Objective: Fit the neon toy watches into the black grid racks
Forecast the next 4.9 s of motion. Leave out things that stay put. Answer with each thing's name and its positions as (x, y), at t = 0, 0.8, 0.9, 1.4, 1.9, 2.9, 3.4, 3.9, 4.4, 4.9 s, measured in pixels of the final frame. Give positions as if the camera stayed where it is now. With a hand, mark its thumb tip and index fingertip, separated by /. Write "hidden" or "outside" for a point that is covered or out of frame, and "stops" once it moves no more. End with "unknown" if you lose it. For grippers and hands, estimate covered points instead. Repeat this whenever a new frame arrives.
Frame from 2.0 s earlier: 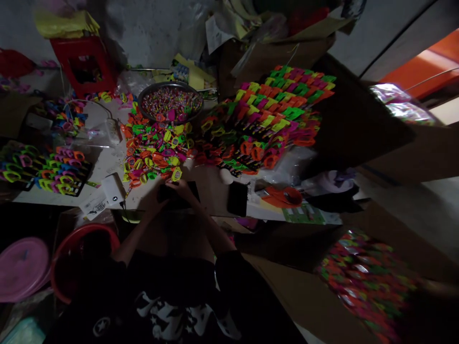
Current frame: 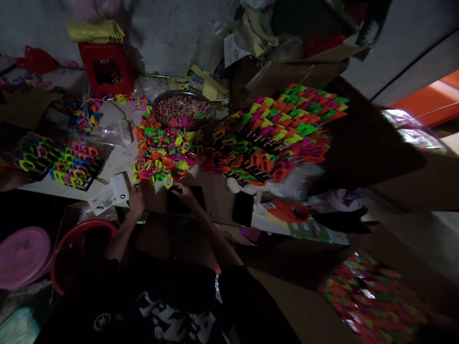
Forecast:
orange toy watch with blue face: hidden (170, 191) (180, 185) (180, 179) (177, 180) (174, 179) (207, 162) hidden hidden hidden
left hand: (144, 194)/(144, 186) (162, 200)/(160, 197) (168, 202)/(163, 196) (179, 225)/(183, 208) (178, 225)/(183, 207) stops
right hand: (172, 191)/(170, 187) (163, 198)/(163, 196) (174, 191)/(172, 190) (174, 184)/(174, 186) (172, 185)/(170, 182) (168, 185)/(167, 183) (207, 171)/(206, 172) unknown

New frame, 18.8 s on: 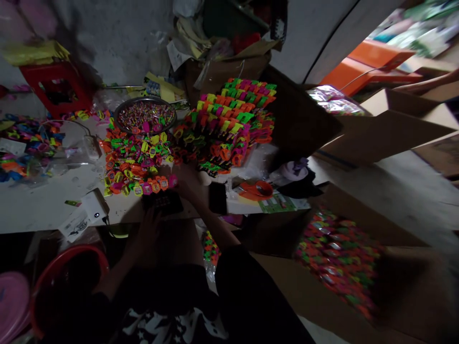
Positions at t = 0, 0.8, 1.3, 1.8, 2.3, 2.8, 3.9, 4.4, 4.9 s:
right hand: (167, 186)/(169, 188) (168, 188)/(167, 186) (167, 185)/(168, 186) (167, 187)/(164, 186) (165, 188)/(161, 182) unknown

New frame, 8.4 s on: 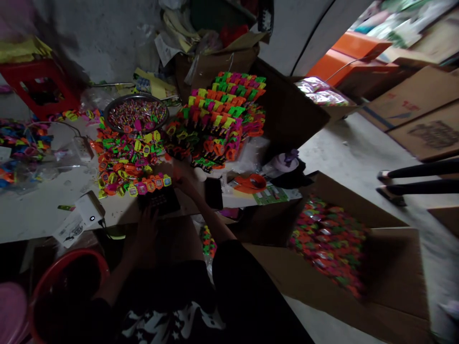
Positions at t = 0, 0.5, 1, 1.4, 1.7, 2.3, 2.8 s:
yellow toy watch: (167, 181) (167, 181) (167, 181) (167, 181) (167, 181) (168, 180) (173, 189)

